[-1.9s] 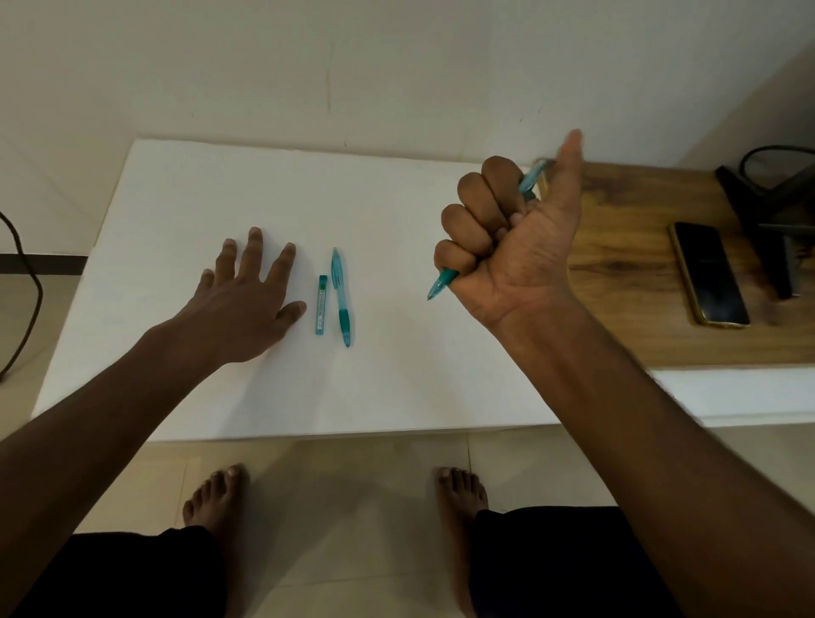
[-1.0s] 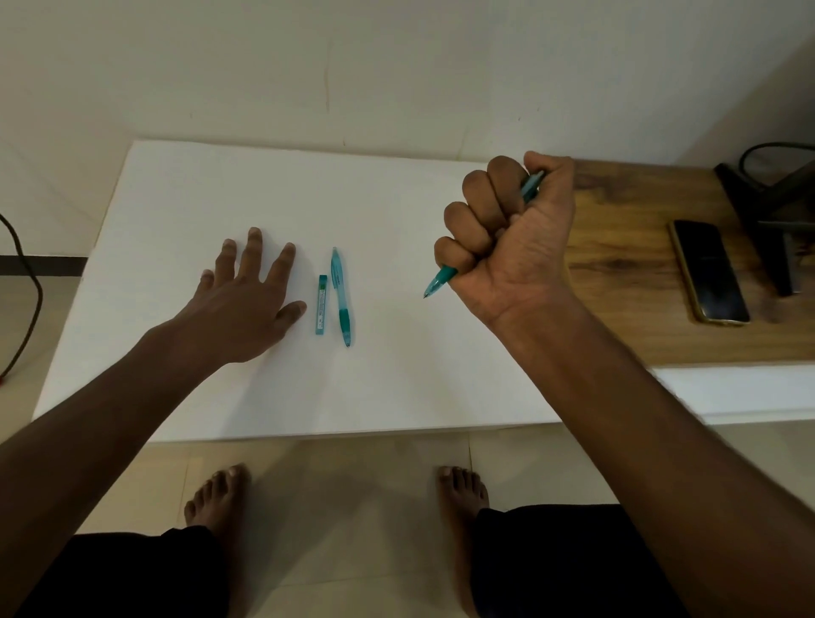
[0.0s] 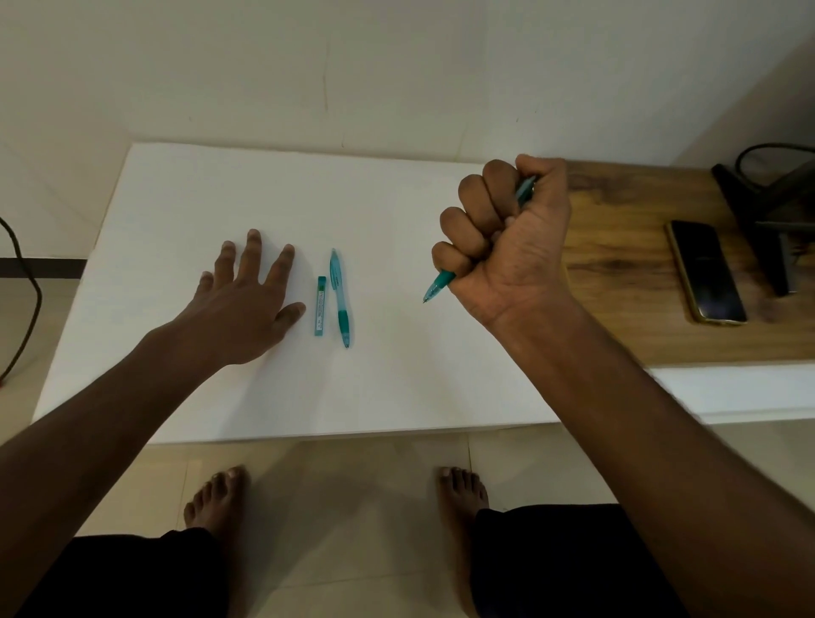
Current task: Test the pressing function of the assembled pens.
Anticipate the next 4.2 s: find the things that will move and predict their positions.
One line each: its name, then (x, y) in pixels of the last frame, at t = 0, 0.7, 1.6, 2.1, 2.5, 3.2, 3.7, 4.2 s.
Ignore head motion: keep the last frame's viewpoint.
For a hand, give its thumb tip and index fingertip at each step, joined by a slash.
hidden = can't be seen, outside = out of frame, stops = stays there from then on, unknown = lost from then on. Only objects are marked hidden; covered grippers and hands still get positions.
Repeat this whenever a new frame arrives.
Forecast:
teal click pen: (481, 238) (488, 233) (486, 237) (479, 241) (493, 234) (499, 233) (496, 233) (507, 230)
left hand: (299, 305)/(285, 243) (298, 306)/(284, 244) (299, 307)/(282, 243) (297, 306)/(283, 244) (299, 307)/(284, 244) (374, 261)/(389, 259) (412, 284)/(435, 290) (377, 251)/(429, 290)
right hand: (506, 166)/(517, 220) (526, 158)/(518, 221) (521, 170)/(521, 219) (509, 166)/(511, 221) (519, 165)/(529, 217) (559, 153)/(532, 220) (534, 169)/(529, 220) (547, 171)/(542, 216)

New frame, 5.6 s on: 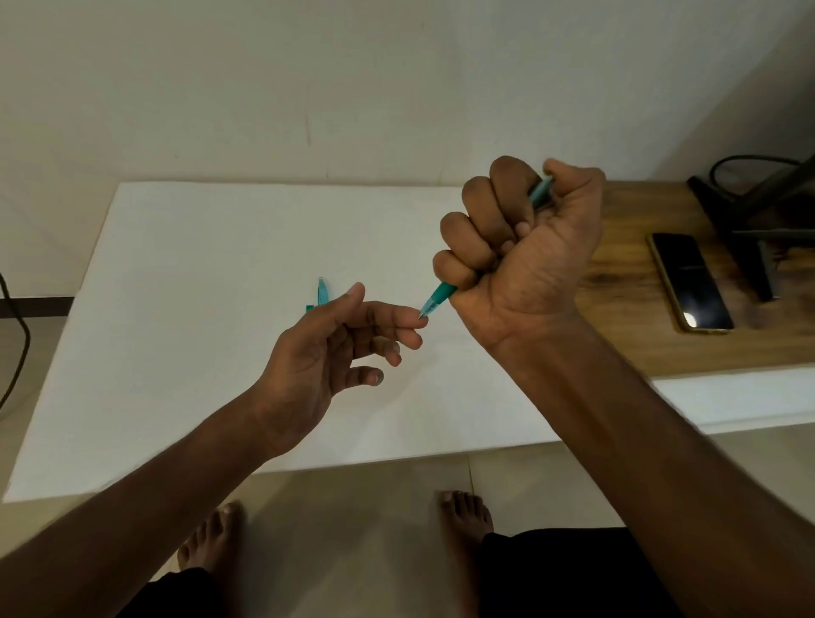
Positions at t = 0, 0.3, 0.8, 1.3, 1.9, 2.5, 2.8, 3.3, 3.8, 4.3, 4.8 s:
teal click pen: (488, 246) (485, 237) (468, 253) (460, 258) (472, 255) (474, 253) (465, 252) (472, 246) (477, 255) stops
left hand: (357, 285)/(419, 320) (349, 278)/(416, 318) (398, 314)/(417, 327) (405, 330)/(412, 334) (355, 277)/(411, 320) (364, 288)/(415, 321) (355, 281)/(418, 322) (356, 282)/(417, 322) (363, 282)/(411, 299) (408, 326)/(414, 315) (410, 333)/(415, 317)
right hand: (534, 168)/(521, 227) (524, 156)/(522, 214) (507, 162)/(477, 208) (478, 179)/(435, 172) (502, 176)/(477, 170) (499, 170)/(485, 173) (494, 161)/(477, 174) (498, 161)/(490, 159) (527, 178)/(489, 176) (510, 194)/(499, 182) (515, 194)/(493, 178)

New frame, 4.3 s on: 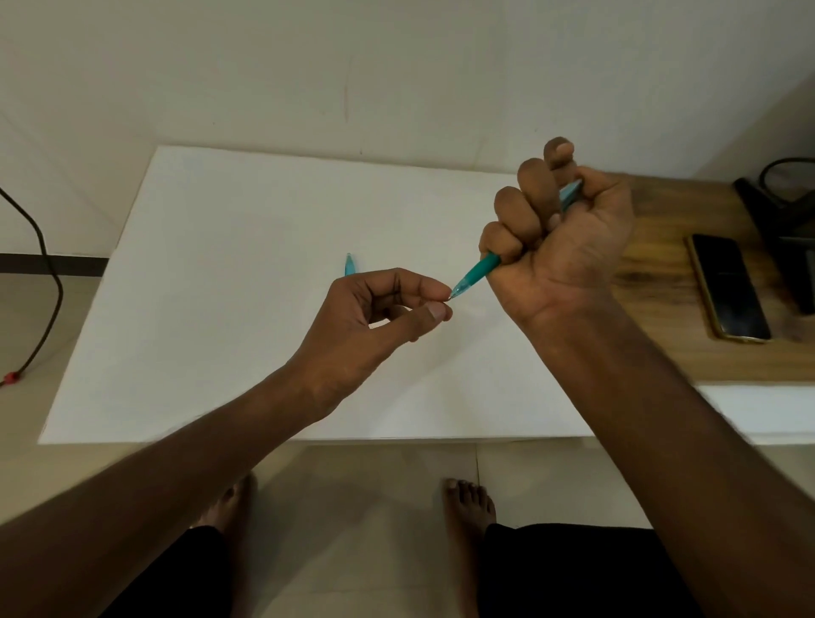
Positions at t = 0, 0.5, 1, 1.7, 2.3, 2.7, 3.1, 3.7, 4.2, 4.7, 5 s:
teal click pen: (516, 240) (518, 240) (515, 242) (513, 241) (504, 244) (496, 245) (487, 233) (525, 226) (519, 232) (514, 236) (510, 239)
left hand: (441, 306)/(448, 295) (443, 313)/(449, 298) (445, 308)/(448, 299) (447, 307)/(451, 303) (437, 317)/(445, 328) (440, 317)/(450, 333) (447, 299)/(443, 300) (399, 258)/(411, 264) (385, 263)/(396, 278) (384, 267)/(400, 283) (386, 267)/(400, 285)
right hand: (556, 177)/(549, 163) (562, 178)/(543, 159) (551, 174)/(545, 157) (554, 172)/(545, 159) (545, 168)/(530, 160) (542, 170)/(515, 161) (522, 161)/(502, 168) (584, 150)/(544, 238) (569, 153)/(547, 234) (559, 161)/(545, 235) (551, 163)/(542, 236)

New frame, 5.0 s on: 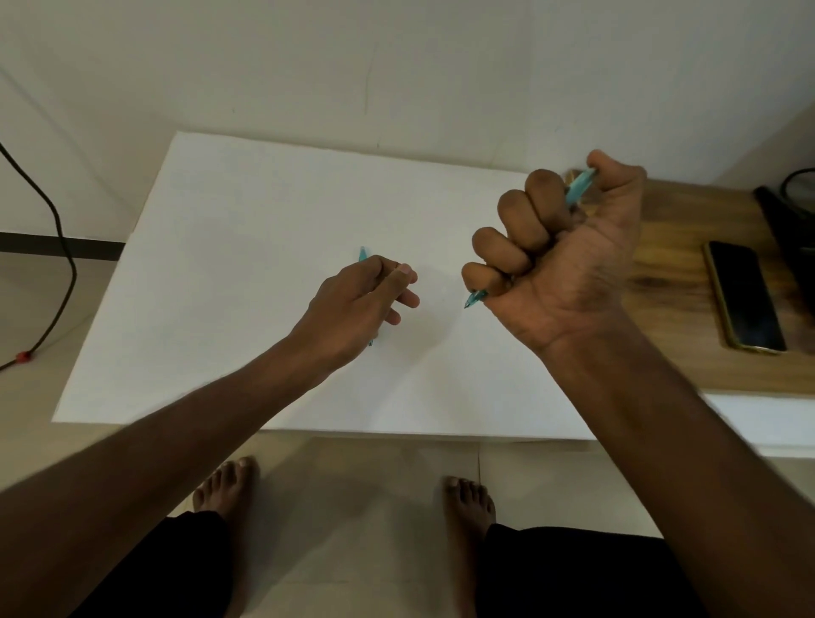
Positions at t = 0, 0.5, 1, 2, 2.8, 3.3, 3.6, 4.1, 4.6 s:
teal click pen: (531, 237) (472, 260) (376, 230) (357, 249) (360, 251) (364, 253) (360, 248) (367, 251) (366, 253)
left hand: (402, 261)/(415, 279) (422, 228)/(439, 200) (349, 182)/(375, 205) (320, 182)/(324, 238) (328, 172)/(331, 239) (331, 176)/(331, 237) (332, 169)/(331, 233) (338, 169)/(340, 236) (334, 167)/(338, 237)
right hand: (578, 162)/(565, 235) (526, 164)/(465, 255) (461, 226)/(442, 293) (416, 332)/(451, 349) (415, 337)/(447, 350) stops

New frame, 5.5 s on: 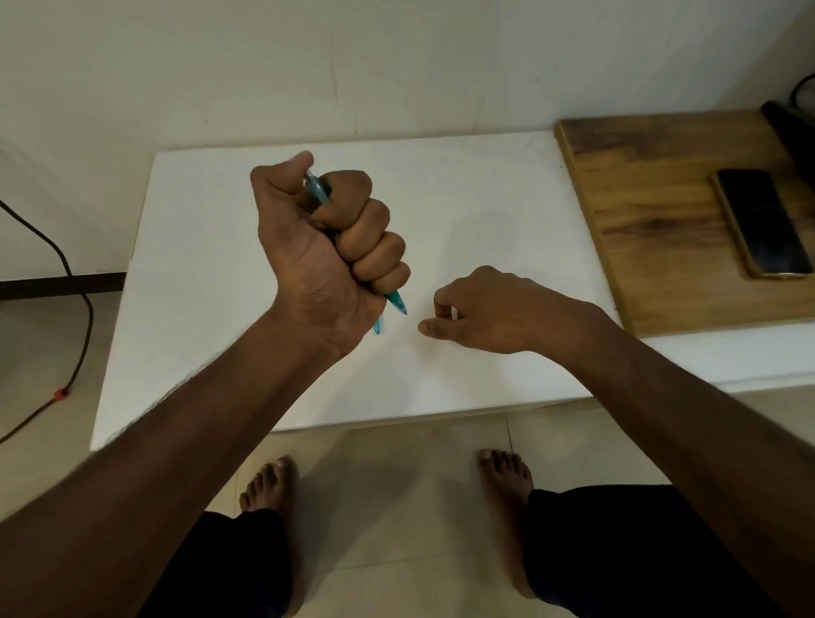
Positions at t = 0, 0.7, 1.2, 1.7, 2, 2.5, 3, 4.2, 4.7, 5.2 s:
teal click pen: (355, 243) (357, 245) (357, 245) (349, 241) (341, 238) (331, 230) (340, 236) (334, 233) stops
left hand: (314, 160)/(321, 229) (320, 159)/(328, 230) (320, 161)/(324, 229) (312, 158)/(315, 225) (301, 156)/(310, 224) (287, 153)/(295, 218) (298, 155)/(307, 220) (290, 152)/(303, 220) stops
right hand: (419, 322)/(452, 328) (419, 324)/(453, 329) (417, 325)/(453, 331) (418, 324)/(454, 331) (417, 324)/(453, 331) (417, 323)/(448, 327) (387, 317)/(398, 300) (392, 322)/(410, 310) (425, 353)/(442, 340) (427, 350)/(450, 346)

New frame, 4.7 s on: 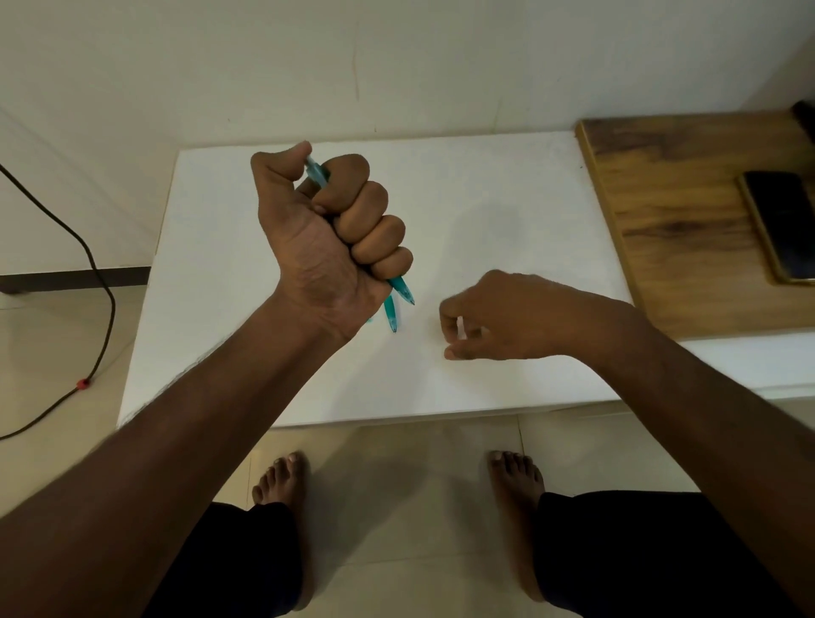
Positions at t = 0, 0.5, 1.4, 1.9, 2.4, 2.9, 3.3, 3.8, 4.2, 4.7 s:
left hand: (318, 150)/(323, 215) (319, 148)/(326, 215) (320, 151)/(326, 215) (318, 153)/(324, 216) (305, 130)/(322, 218) (322, 145)/(321, 218) (302, 133)/(319, 223) (326, 148)/(315, 221) (329, 148)/(316, 220) (337, 146)/(320, 220)

